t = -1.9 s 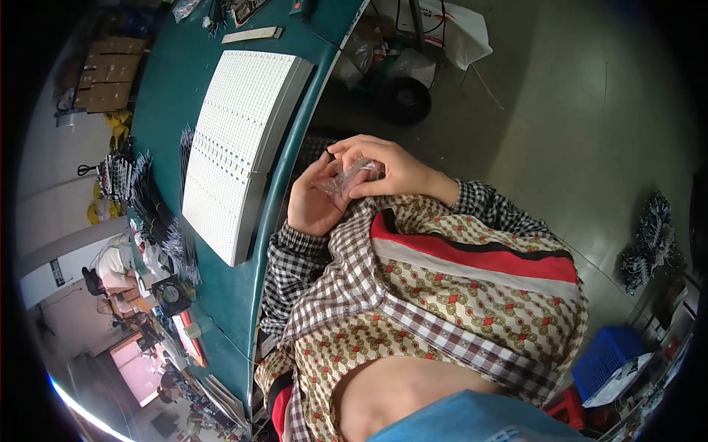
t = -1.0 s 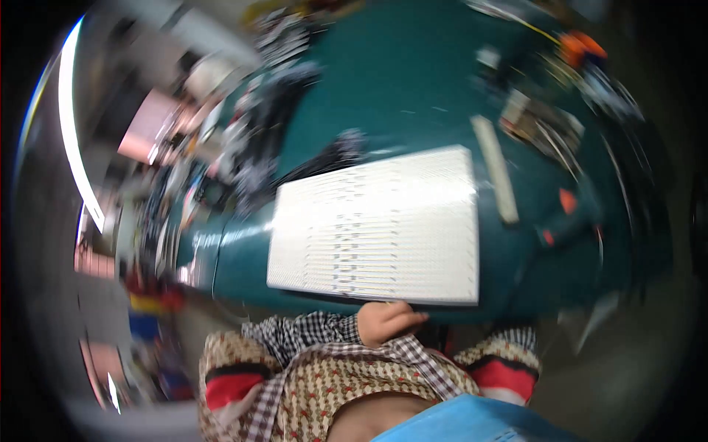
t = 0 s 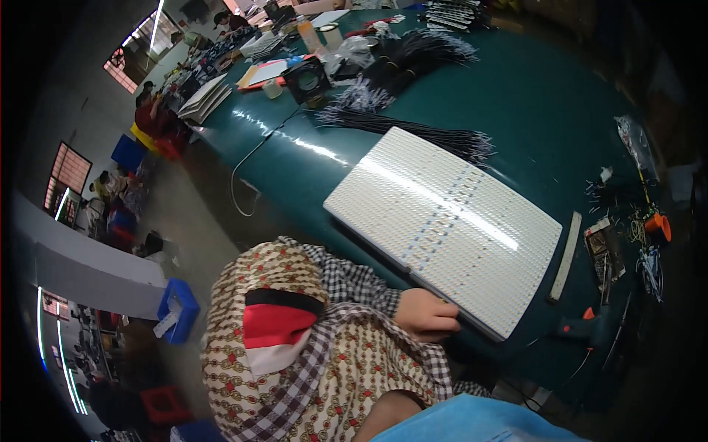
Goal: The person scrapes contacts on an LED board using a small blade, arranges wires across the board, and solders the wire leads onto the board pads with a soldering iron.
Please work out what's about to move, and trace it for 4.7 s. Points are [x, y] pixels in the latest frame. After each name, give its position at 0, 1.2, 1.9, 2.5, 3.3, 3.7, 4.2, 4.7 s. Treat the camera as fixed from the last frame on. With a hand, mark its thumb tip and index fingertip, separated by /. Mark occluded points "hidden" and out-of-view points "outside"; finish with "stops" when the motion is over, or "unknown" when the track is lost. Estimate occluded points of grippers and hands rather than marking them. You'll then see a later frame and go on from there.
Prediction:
green soldering gun: [591, 329] [591, 329] [591, 329] [591, 329] [591, 329] [592, 336] [617, 334] hidden
large loose bundle of black wires: [407, 128] [407, 128] [407, 128] [407, 128] [448, 119] [450, 123] [450, 117] [450, 117]
left hand: [443, 333]/[456, 328] [460, 40]/[457, 35] outside [405, 125]/[431, 109] [418, 124]/[437, 115] [424, 124]/[440, 113] [469, 153]/[480, 141] [475, 176]/[483, 158]
right hand: [486, 365]/[482, 367] [301, 118]/[303, 106] [294, 143]/[295, 125] [426, 260]/[427, 248] [574, 332]/[577, 349] [576, 337]/[571, 364] [600, 329]/[601, 340] unknown

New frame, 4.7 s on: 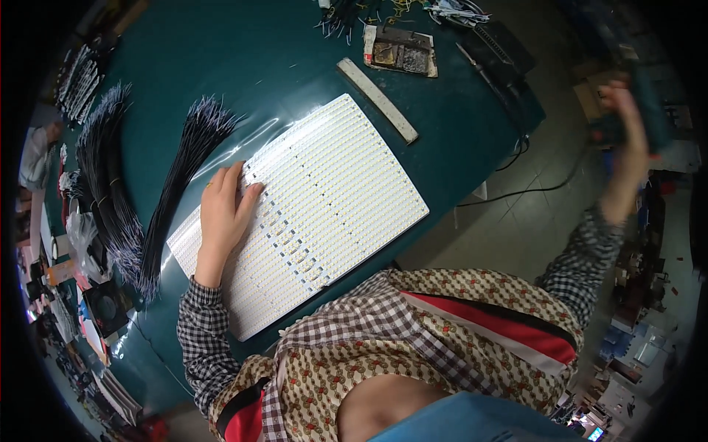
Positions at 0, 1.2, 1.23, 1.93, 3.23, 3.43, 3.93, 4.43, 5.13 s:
green soldering gun: [645, 110] [484, 93] [484, 93] [494, 93] [478, 139] [490, 144] [470, 132] [482, 149] [488, 156]
small bunch of black wires: hidden hidden hidden hidden hidden [211, 129] [153, 125] [108, 139] [36, 289]
left hand: [255, 187]/[237, 166] [251, 208]/[235, 179] [252, 208]/[235, 179] [249, 203]/[231, 176] [222, 133]/[212, 127] [218, 131]/[208, 126] [165, 131]/[169, 127] [126, 147]/[122, 147] unknown
right hand: [618, 102]/[609, 83] [473, 104]/[472, 96] [472, 104]/[472, 97] [476, 104]/[476, 95] [489, 109]/[475, 101] [497, 114]/[482, 106] [482, 103]/[467, 96] [491, 118]/[476, 109] [494, 120]/[478, 112]

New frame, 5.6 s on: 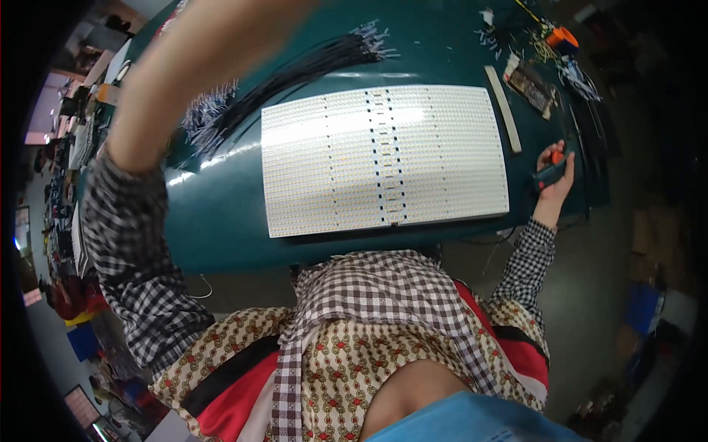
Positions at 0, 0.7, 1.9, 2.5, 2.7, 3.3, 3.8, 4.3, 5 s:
green soldering gun: [558, 169] [589, 181] [572, 172] [562, 198] [559, 201] [536, 212] [525, 219] [517, 220] [511, 218]
small bunch of black wires: [252, 74] [355, 151] [344, 223] stops
single black lead wire: hidden hidden [358, 141] [373, 145] [371, 143] [365, 132] stops
single black lead wire: hidden hidden [376, 139] [365, 182] stops
left hand: outside [374, 163]/[367, 137] [349, 142]/[345, 137] [368, 151]/[358, 146] [376, 171]/[367, 168] [379, 131]/[371, 127] stops
right hand: [571, 156]/[561, 144] [592, 175]/[581, 159] [571, 176]/[543, 156] [555, 207]/[534, 183] [552, 211]/[530, 187] [518, 223]/[515, 194] [500, 233]/[504, 202] [496, 235]/[488, 213] [489, 231]/[480, 225]

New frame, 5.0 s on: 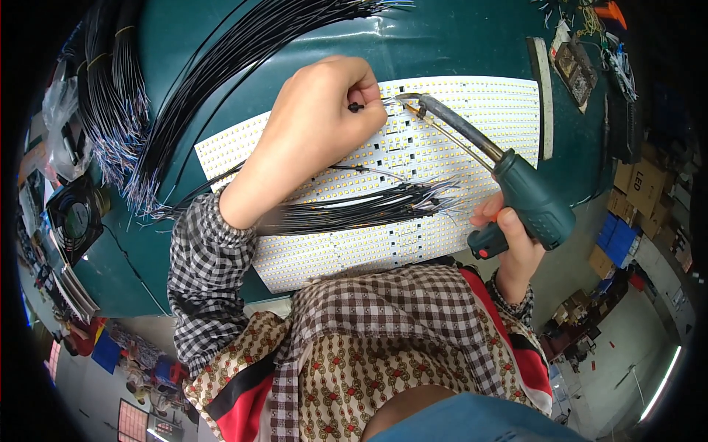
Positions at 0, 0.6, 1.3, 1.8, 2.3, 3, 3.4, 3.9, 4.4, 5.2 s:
green soldering gun: [528, 193] [526, 192] [537, 192] [540, 191] [537, 196] [526, 194] [526, 194] [534, 195] [550, 194] [546, 183]
single black lead wire: [354, 107] [356, 108] [355, 107] [360, 109] [359, 104] [360, 105] [360, 105] [360, 105] [373, 90] [373, 90]
single black lead wire: [358, 168] [358, 168] [358, 168] [358, 168] [358, 168] [358, 168] [358, 168] [358, 168] [358, 168] [353, 110]
right hand: [505, 210]/[494, 200] [501, 210]/[497, 176] [512, 211]/[506, 173] [520, 203]/[514, 167] [515, 213]/[504, 184] [496, 210]/[493, 201] [495, 208]/[493, 200] [504, 211]/[498, 202] [528, 209]/[520, 174] [525, 194]/[519, 158]

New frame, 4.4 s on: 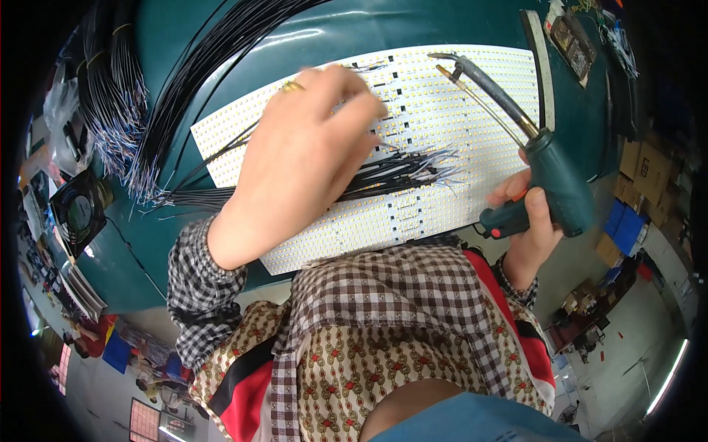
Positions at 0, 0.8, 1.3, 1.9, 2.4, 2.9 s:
green soldering gun: [555, 175] [551, 163] [541, 179] [527, 182] [525, 182] [534, 181]
single black lead wire: [382, 144] [344, 89] [342, 97] stops
left hand: [370, 136]/[371, 118] [357, 87]/[349, 83] [360, 94]/[353, 91] stops
right hand: [532, 191]/[523, 153] [529, 174]/[522, 136] [519, 194]/[509, 165] [492, 199]/[491, 181] [489, 199]/[488, 186] [506, 198]/[496, 182]

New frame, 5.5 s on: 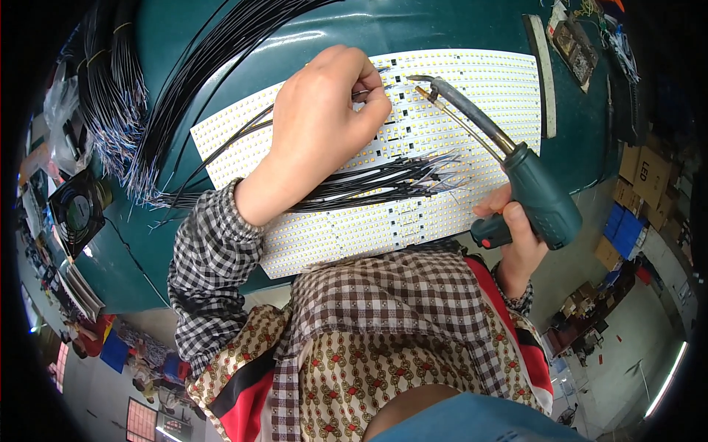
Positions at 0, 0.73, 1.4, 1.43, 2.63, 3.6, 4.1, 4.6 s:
green soldering gun: [537, 190] [552, 183] [556, 172] [556, 171] [548, 188] [527, 200] stops
single black lead wire: [360, 96] [380, 83] stops
single black lead wire: hidden [375, 129] [382, 105] [386, 106] [381, 104] [367, 107] [360, 110] [360, 110]
left hand: [376, 94]/[366, 90] [364, 136]/[357, 130] [358, 113]/[351, 102] [374, 110]/[367, 99] [371, 105]/[361, 101] unknown
right hand: [510, 206]/[500, 188] [527, 194]/[521, 160] [535, 188]/[527, 155] [533, 186]/[525, 154] [529, 200]/[523, 163] [489, 214]/[491, 198] [488, 212]/[484, 201] [486, 213]/[486, 201]

